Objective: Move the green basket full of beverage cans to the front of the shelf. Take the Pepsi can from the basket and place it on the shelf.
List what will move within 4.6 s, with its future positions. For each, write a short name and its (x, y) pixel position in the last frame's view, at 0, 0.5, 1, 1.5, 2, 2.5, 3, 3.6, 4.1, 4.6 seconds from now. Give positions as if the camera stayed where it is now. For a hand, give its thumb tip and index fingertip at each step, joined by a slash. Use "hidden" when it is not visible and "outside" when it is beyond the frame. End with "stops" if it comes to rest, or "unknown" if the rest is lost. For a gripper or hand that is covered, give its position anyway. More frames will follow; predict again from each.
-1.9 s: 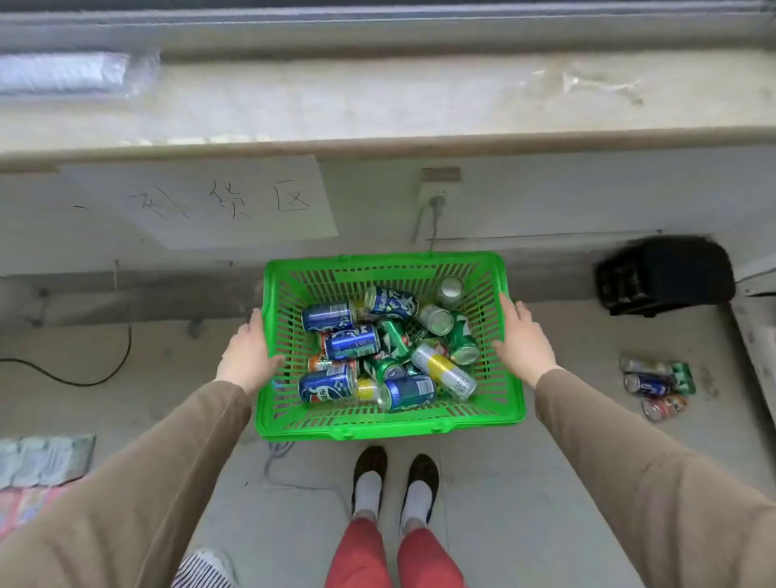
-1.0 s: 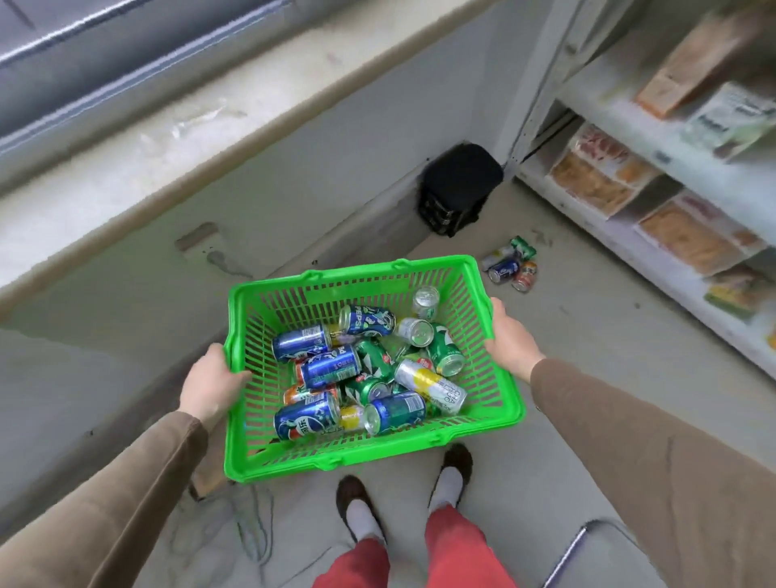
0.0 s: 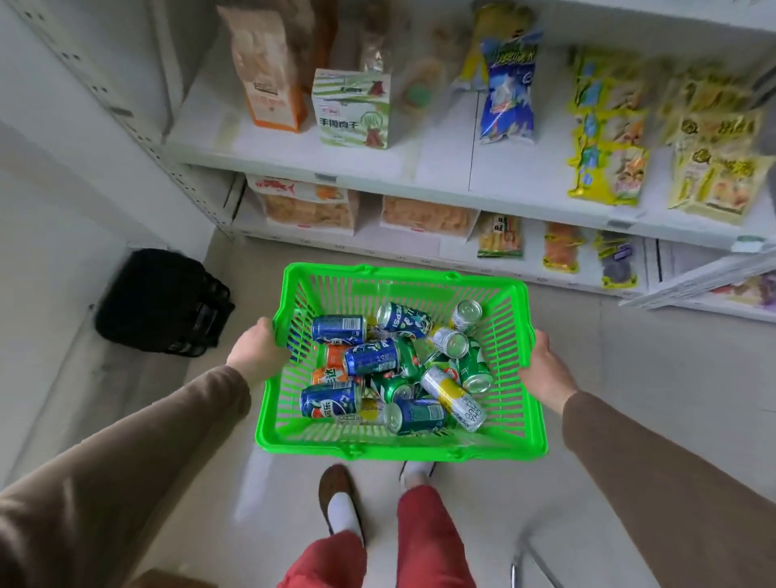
green plastic basket: (403, 364) (428, 311) (420, 302) stops
blue Pepsi can: (371, 356) (407, 307) (402, 296) (401, 294) (394, 304) (413, 265) outside outside outside outside
blue Pepsi can: (330, 400) (367, 344) (369, 329) stops
silver and yellow can: (453, 398) (459, 349) (450, 333) stops
blue Pepsi can: (416, 415) (434, 352) (425, 335) stops
green 7-Up can: (393, 387) (419, 332) (414, 318) (406, 318) stops
left hand: (286, 351)/(270, 338) (348, 297)/(336, 287) (351, 293)/(341, 279) (382, 294)/(383, 270) (382, 313)/(376, 298) (393, 300)/(380, 273) (355, 91)/(336, 15) outside outside outside
right hand: (527, 369)/(534, 334) (509, 320)/(522, 298) (489, 309)/(501, 292) (415, 296)/(417, 275) (402, 315)/(396, 293) (398, 282)/(418, 269) (369, 68)/(408, 20) outside outside outside

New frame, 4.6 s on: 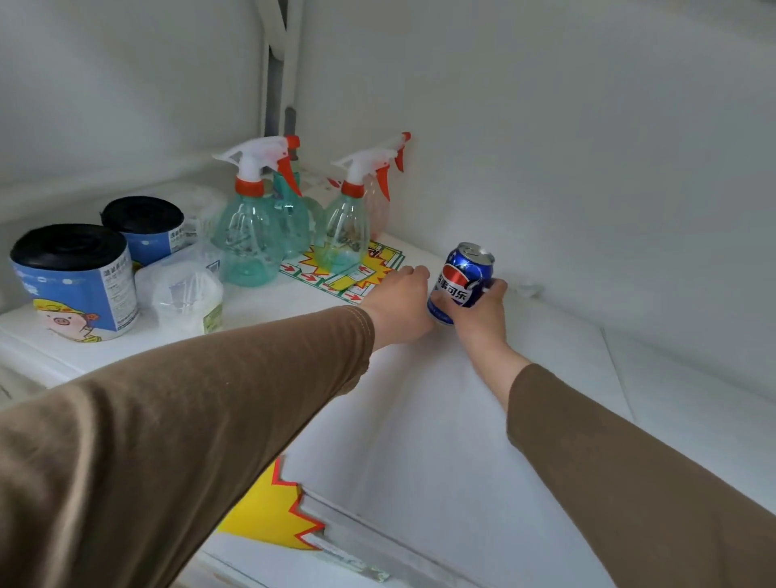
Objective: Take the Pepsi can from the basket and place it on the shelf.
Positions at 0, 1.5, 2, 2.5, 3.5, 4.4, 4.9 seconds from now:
blue Pepsi can: (461, 282) (448, 247) stops
blue Pepsi can: outside outside outside outside outside outside (441, 368)
left hand: (432, 308)/(423, 275) (385, 578)/(379, 460) outside outside outside outside (417, 439)/(393, 340)
right hand: (435, 292)/(475, 280) (424, 563)/(459, 461) outside outside outside outside (413, 400)/(451, 347)

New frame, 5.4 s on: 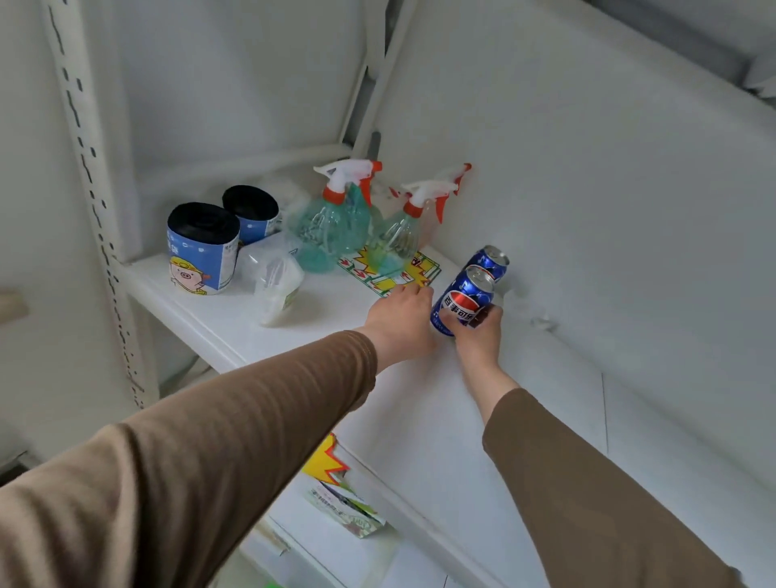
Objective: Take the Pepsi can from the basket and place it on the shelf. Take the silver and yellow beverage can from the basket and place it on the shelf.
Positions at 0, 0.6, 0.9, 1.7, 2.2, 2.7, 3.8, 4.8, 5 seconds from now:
blue Pepsi can: (463, 301) (469, 286) stops
silver and yellow can: outside outside outside outside outside outside outside outside (533, 480)
left hand: (432, 333)/(429, 286) (434, 329)/(435, 282) (428, 348)/(429, 298) outside outside outside outside outside/(483, 484) (456, 504)/(461, 405)
right hand: (441, 313)/(474, 302) (446, 300)/(473, 289) (447, 325)/(489, 307) outside outside outside outside outside/(618, 540) (516, 467)/(557, 421)

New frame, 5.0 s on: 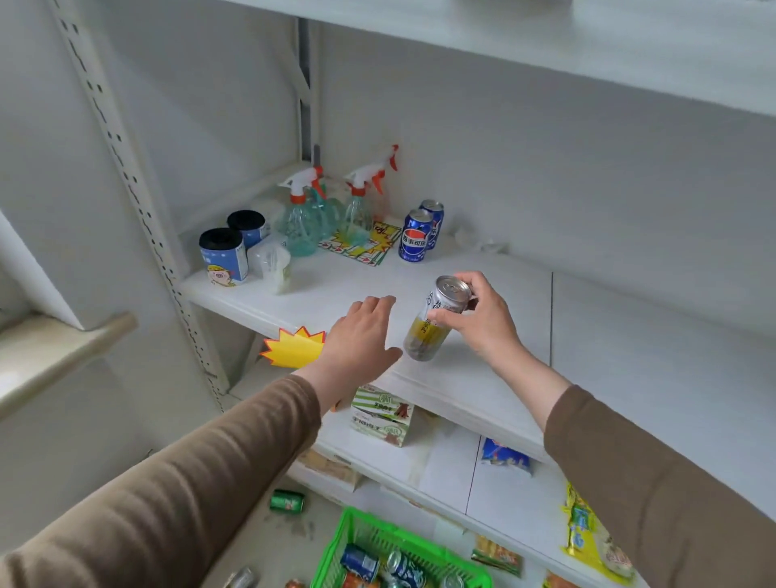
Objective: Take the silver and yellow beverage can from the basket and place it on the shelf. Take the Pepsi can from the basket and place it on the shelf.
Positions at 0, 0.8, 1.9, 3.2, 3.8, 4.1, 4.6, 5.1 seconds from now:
silver and yellow can: (438, 318) (448, 261) (469, 230) stops
left hand: (401, 346)/(392, 292) (427, 298)/(424, 263) (446, 277)/(445, 250) (379, 498)/(382, 439) outside outside outside outside
right hand: (428, 314)/(449, 284) (443, 277)/(472, 245) (452, 254)/(476, 239) (417, 499)/(431, 449) outside outside outside outside

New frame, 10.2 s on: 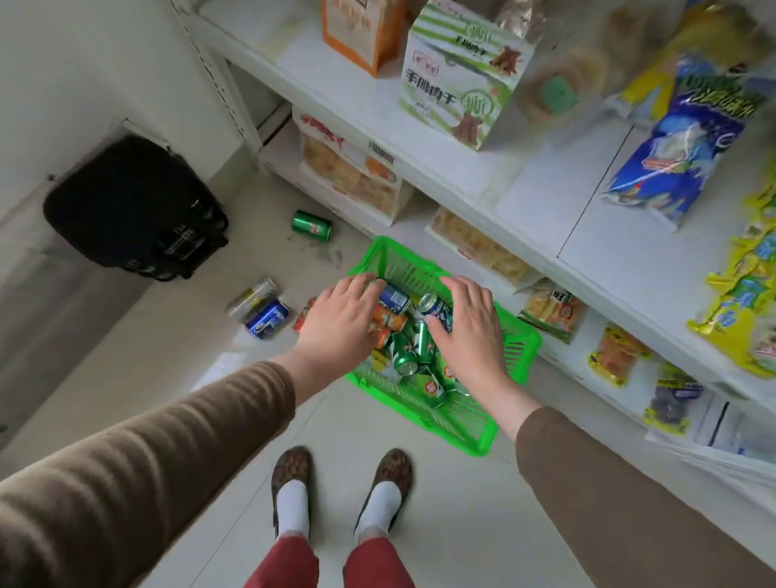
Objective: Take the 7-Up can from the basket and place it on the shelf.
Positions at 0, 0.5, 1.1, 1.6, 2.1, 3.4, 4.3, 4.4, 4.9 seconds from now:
green 7-Up can: (403, 354) (397, 347) (414, 337) (665, 36) hidden outside outside stops
left hand: (378, 328)/(382, 276) (372, 356)/(373, 322) (375, 352)/(378, 318) (459, 191)/(490, 34) unknown
right hand: (430, 314)/(445, 280) (390, 357)/(407, 336) (403, 350)/(425, 336) (552, 161)/outside unknown

